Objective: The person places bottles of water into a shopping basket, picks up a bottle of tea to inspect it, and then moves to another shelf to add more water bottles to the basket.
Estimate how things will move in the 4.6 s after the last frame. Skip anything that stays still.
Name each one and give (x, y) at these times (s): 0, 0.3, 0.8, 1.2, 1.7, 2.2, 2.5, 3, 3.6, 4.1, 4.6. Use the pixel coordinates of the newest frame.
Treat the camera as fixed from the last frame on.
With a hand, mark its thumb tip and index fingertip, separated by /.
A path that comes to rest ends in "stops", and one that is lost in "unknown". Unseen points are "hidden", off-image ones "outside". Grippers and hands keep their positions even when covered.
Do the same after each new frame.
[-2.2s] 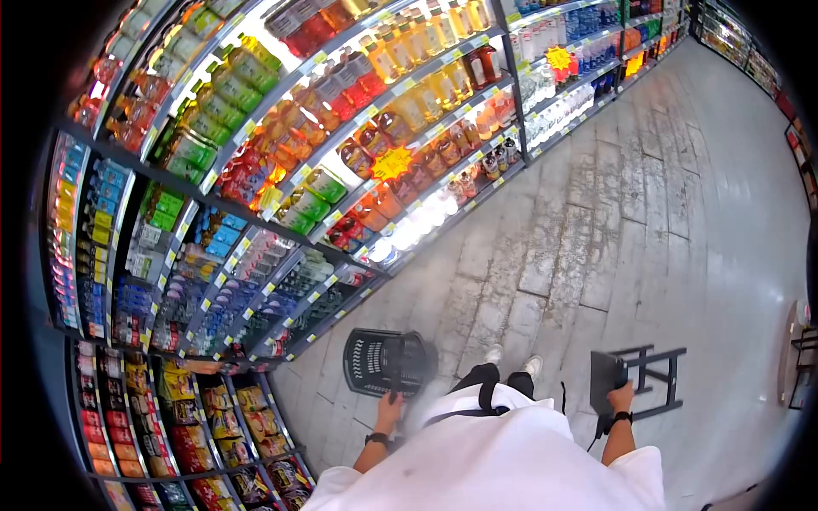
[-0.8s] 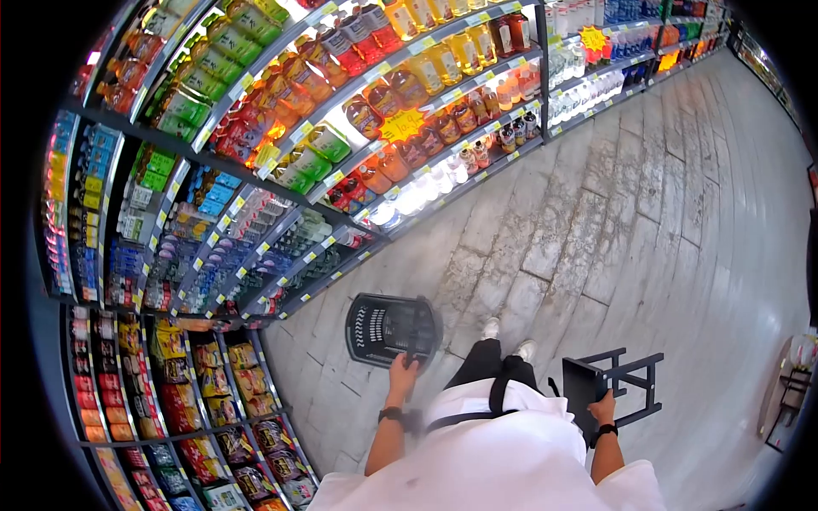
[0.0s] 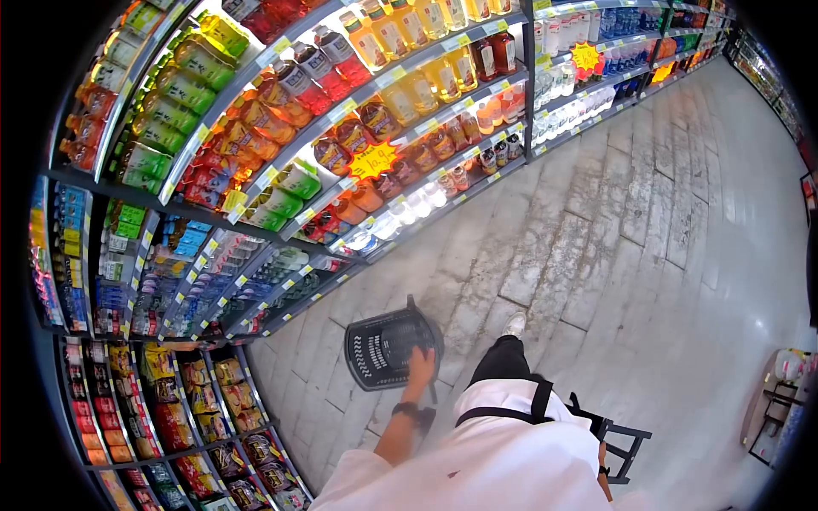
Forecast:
black plastic shopping basket: (391, 349) (416, 333) (465, 331) (513, 310) (537, 267) (580, 225) (640, 177) (656, 157) (637, 162) (611, 180) (606, 185)
small black stool: (616, 445) (629, 420) (661, 383) (689, 365) (716, 324) (738, 277) (750, 263) (749, 222) (736, 226) (733, 220) (729, 203)
left hand: (430, 345)/(424, 346) (455, 321)/(451, 324) (493, 325)/(488, 327) (538, 319)/(531, 317) (581, 263)/(574, 261) (595, 198)/(591, 198) (631, 157)/(628, 155) (640, 162)/(637, 161) (614, 176)/(613, 174) (594, 216)/(599, 218) (597, 226)/(601, 227)
right hand: (584, 438)/(595, 434) (601, 422)/(611, 418) (646, 391)/(650, 390) (674, 365)/(681, 366) (699, 327)/(703, 324) (731, 284)/(731, 283) (736, 269)/(735, 263) (741, 236)/(743, 228) (728, 235)/(727, 232) (730, 229)/(731, 232) (725, 211)/(725, 212)

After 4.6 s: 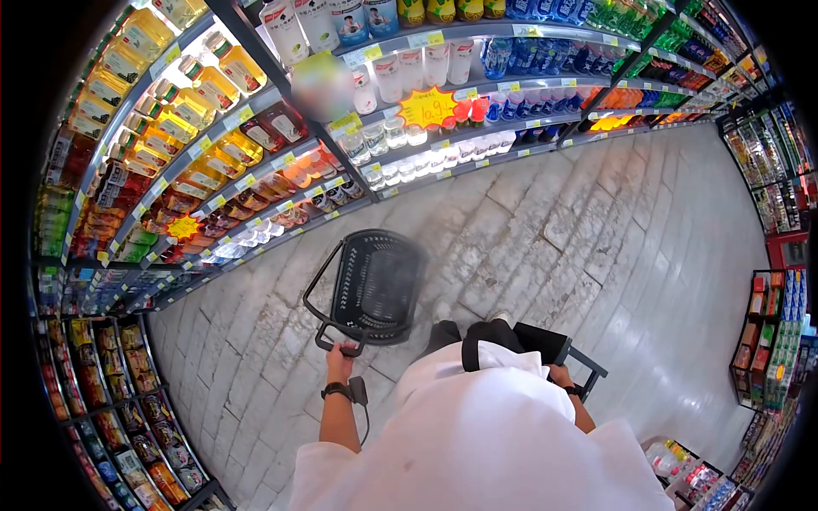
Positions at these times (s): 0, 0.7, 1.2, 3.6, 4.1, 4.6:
black plastic shopping basket: (377, 289) (378, 288) (376, 288) hidden hidden (365, 344)
small black stool: (559, 354) (556, 365) (553, 366) hidden hidden (571, 365)

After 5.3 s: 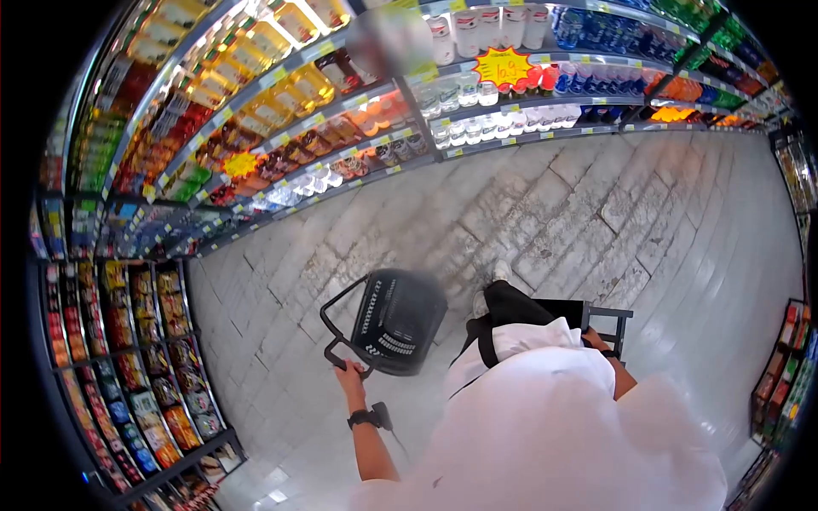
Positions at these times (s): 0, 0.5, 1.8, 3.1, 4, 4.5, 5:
black plastic shopping basket: (397, 322) (411, 278) hidden hidden hidden (436, 288) (430, 297)
small black stool: (584, 326) (607, 273) hidden hidden hidden hidden hidden
left hand: (348, 353)/(345, 356) (337, 255)/(333, 260) unknown
right hand: (575, 333)/(579, 322) (586, 272)/(608, 258) unknown

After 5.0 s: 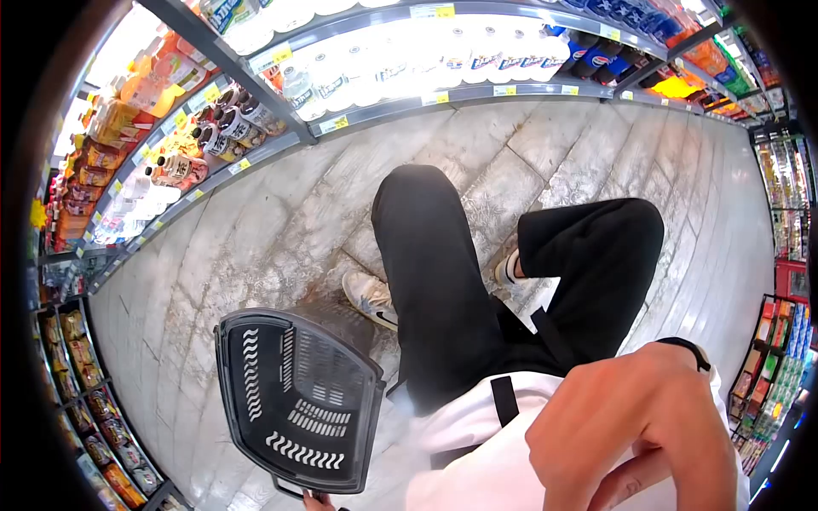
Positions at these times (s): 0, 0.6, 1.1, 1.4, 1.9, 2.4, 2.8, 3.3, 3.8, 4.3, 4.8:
black plastic shopping basket: (300, 393) (292, 363) (281, 309) (281, 309) (281, 309) (281, 309) (281, 309) (281, 309) (269, 304) (240, 265) (231, 262)
left hand: (298, 483)/(305, 483) (314, 467)/(319, 467) (386, 459)/(392, 455) (422, 451)/(427, 450) (426, 447)/(430, 447) (429, 445)/(431, 445) (438, 454)/(438, 454) (346, 436)/(335, 437) (312, 414)/(303, 411) (244, 382)/(236, 378) (205, 366)/(196, 358)
right hand: outside/(551, 506) (700, 474)/(668, 467) (683, 441)/(667, 446) (720, 433)/(706, 443) (719, 414)/(715, 427) (719, 432)/(705, 438) (725, 440)/(723, 452) (586, 415)/(575, 402) (456, 385)/(437, 367) (320, 349)/(323, 330) (225, 256)/(233, 248)

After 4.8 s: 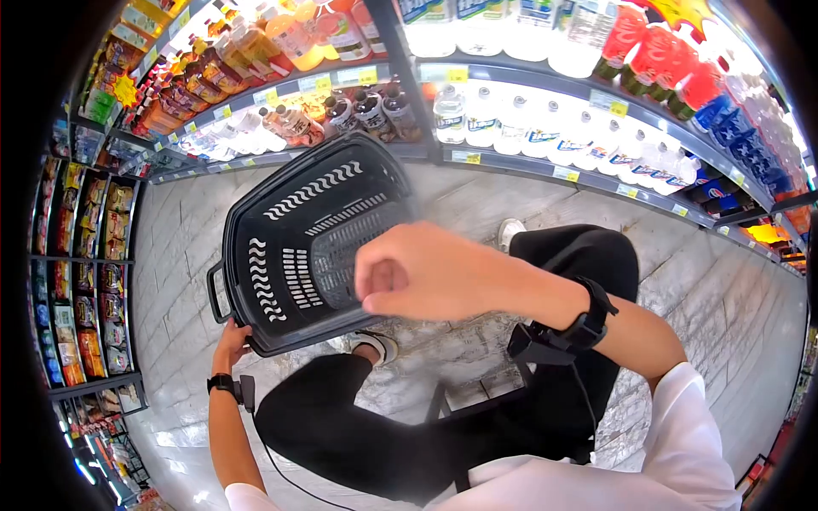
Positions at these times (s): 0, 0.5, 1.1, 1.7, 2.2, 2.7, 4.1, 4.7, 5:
black plastic shopping basket: (317, 243) (358, 246) (416, 278) (387, 275) (373, 279) (372, 275) (400, 280) stops
iced tea bottle with black cap and white-yellow label: (372, 116) (372, 116) (372, 116) (372, 116) (372, 116) (371, 117) (297, 130) (268, 146) (303, 140)
left hand: (250, 326)/(242, 312) (278, 340)/(264, 326) (333, 391)/(329, 386) (390, 305)/(398, 289) (323, 271)/(325, 258) (314, 254)/(308, 242) (277, 229)/(232, 176) (244, 268)/(221, 199) (266, 260)/(248, 198)
right hand: (372, 300)/(378, 290) (414, 178)/(448, 154) (524, 218)/(536, 205) (380, 154)/(381, 137) (362, 121)/(357, 106) (361, 105)/(352, 88) (167, 89)/(187, 67) (139, 92)/(171, 71) (195, 67)/(237, 37)

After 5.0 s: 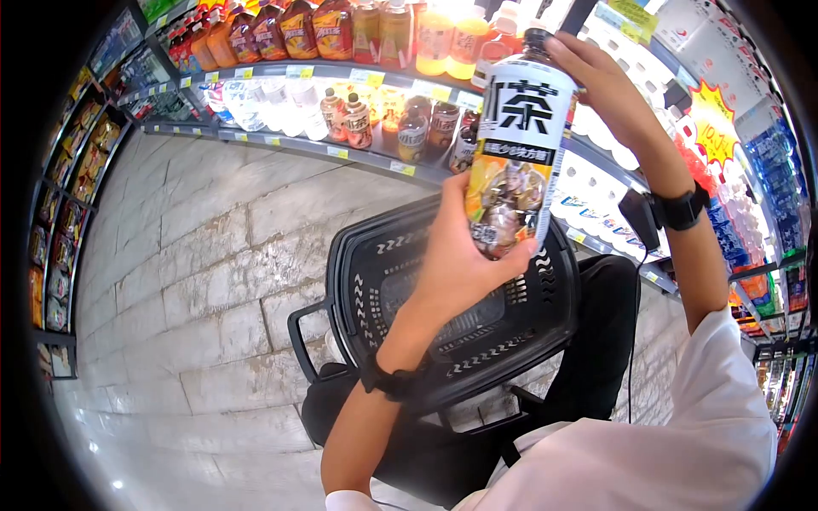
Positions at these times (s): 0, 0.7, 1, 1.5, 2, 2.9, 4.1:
iced tea bottle with black cap and white-yellow label: (519, 151) (535, 204) (534, 201) (471, 137) (423, 146) (440, 144) (439, 143)
left hand: (533, 241)/(488, 175) (520, 261)/(496, 203) (515, 261)/(489, 202) (458, 261)/(442, 225) (450, 278)/(444, 249) (451, 280)/(441, 256) (451, 284)/(445, 260)
right hand: (549, 43)/(536, 38) (584, 128)/(566, 135) (576, 129)/(559, 137) (484, 109)/(481, 89) (424, 127)/(424, 112) (443, 125)/(444, 113) (436, 155)/(442, 128)

